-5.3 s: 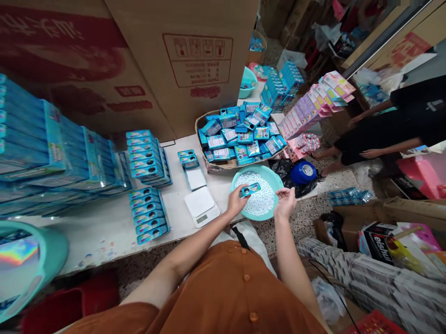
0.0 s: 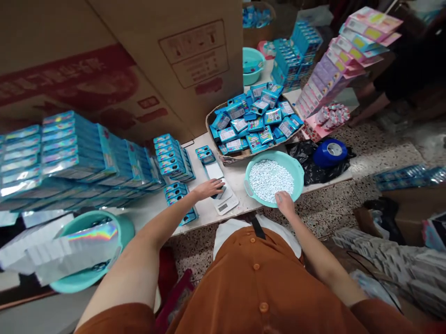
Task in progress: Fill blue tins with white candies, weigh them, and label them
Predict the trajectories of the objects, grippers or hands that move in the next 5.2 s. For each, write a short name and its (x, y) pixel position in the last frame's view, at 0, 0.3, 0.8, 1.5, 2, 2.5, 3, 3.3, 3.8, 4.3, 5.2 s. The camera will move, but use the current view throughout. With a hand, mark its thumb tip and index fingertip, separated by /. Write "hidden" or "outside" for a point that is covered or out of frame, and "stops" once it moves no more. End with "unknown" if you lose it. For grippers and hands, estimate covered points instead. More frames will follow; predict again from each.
blue candy tin: (218, 192) (219, 194) (231, 188) (252, 179) (250, 184) (225, 190) (215, 190) (216, 191) (216, 191) (216, 191) (241, 178)

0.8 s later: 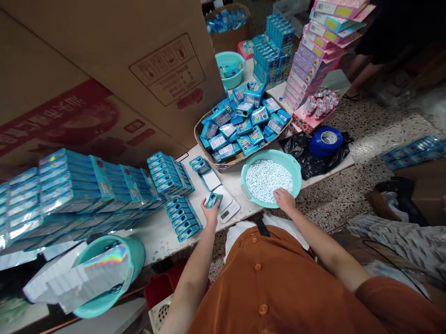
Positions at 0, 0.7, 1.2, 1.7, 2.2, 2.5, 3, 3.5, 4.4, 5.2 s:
blue candy tin: (229, 195) (246, 182) (245, 188) (222, 198) (213, 199) (215, 199) (215, 199) (215, 199) (234, 184) (245, 186)

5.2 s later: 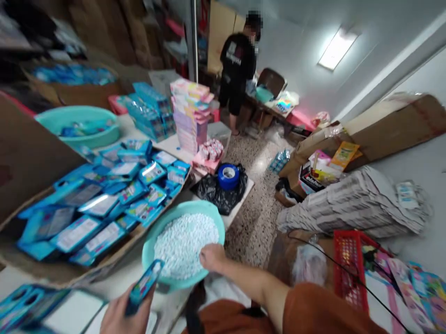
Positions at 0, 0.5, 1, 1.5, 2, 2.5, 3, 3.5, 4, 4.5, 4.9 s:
blue candy tin: (144, 286) (130, 302) (115, 319) outside outside outside outside (133, 287) (148, 281) (147, 287) (157, 283)

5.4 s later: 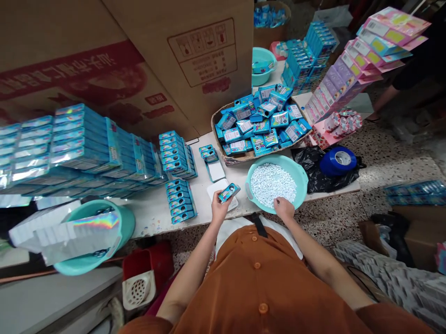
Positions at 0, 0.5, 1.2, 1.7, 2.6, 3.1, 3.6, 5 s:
blue candy tin: (228, 192) (215, 191) (215, 190) (215, 190) (210, 162) stops
left hand: (231, 197)/(224, 191) (217, 196)/(210, 191) (217, 224)/(210, 221) (213, 214)/(207, 211) (206, 167)/(209, 160) (210, 161)/(210, 150) (216, 149)/(210, 139) (218, 188)/(223, 188)
right hand: (276, 200)/(276, 203) (276, 200)/(277, 203) (276, 200)/(276, 202) (276, 200)/(276, 202) (275, 200)/(275, 203) (275, 199)/(275, 202) (275, 199)/(275, 202) (269, 183)/(269, 182)

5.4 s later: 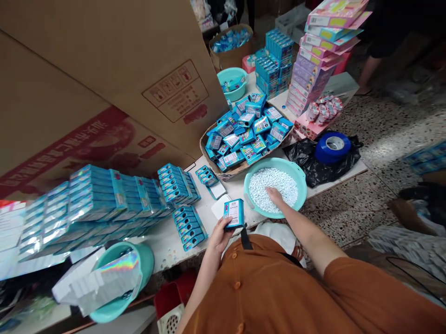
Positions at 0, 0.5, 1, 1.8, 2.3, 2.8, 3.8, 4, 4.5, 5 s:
blue candy tin: (233, 213) (233, 215) (238, 199) (265, 196) (270, 201) (270, 191) (271, 186) (271, 187) (269, 187) (268, 188)
handful of white candies: hidden hidden (267, 195) (285, 185) hidden hidden (278, 177) (278, 178) (274, 179) (272, 181)
left hand: (231, 218)/(229, 213) (231, 212)/(228, 207) (235, 198)/(234, 196) (263, 202)/(264, 192) (269, 207)/(274, 197) (271, 199)/(273, 186) (275, 190)/(274, 181) (275, 190)/(274, 180) (273, 191)/(272, 181) (271, 193)/(270, 182)
right hand: (266, 189)/(265, 192) (261, 189)/(260, 191) (269, 183)/(263, 188) (289, 174)/(285, 176) unknown

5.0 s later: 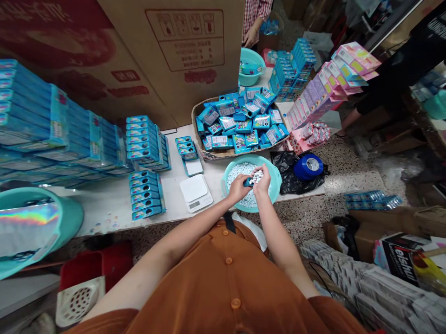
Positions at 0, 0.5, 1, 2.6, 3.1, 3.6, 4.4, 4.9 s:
blue candy tin: (249, 182) (250, 182) (248, 181) (226, 186) (244, 185) (249, 187) (250, 185) (251, 182)
left hand: (250, 187)/(253, 178) (252, 186)/(253, 177) (251, 186)/(252, 177) (228, 190)/(226, 182) (242, 189)/(244, 180) (250, 191)/(254, 181) (251, 188)/(255, 179) (253, 186)/(255, 177)
right hand: (265, 165)/(259, 170) (266, 165)/(256, 172) (266, 166)/(255, 171) (236, 181)/(235, 186) (268, 165)/(263, 171) (269, 166)/(262, 173) (267, 165)/(262, 171) (268, 162)/(261, 167)

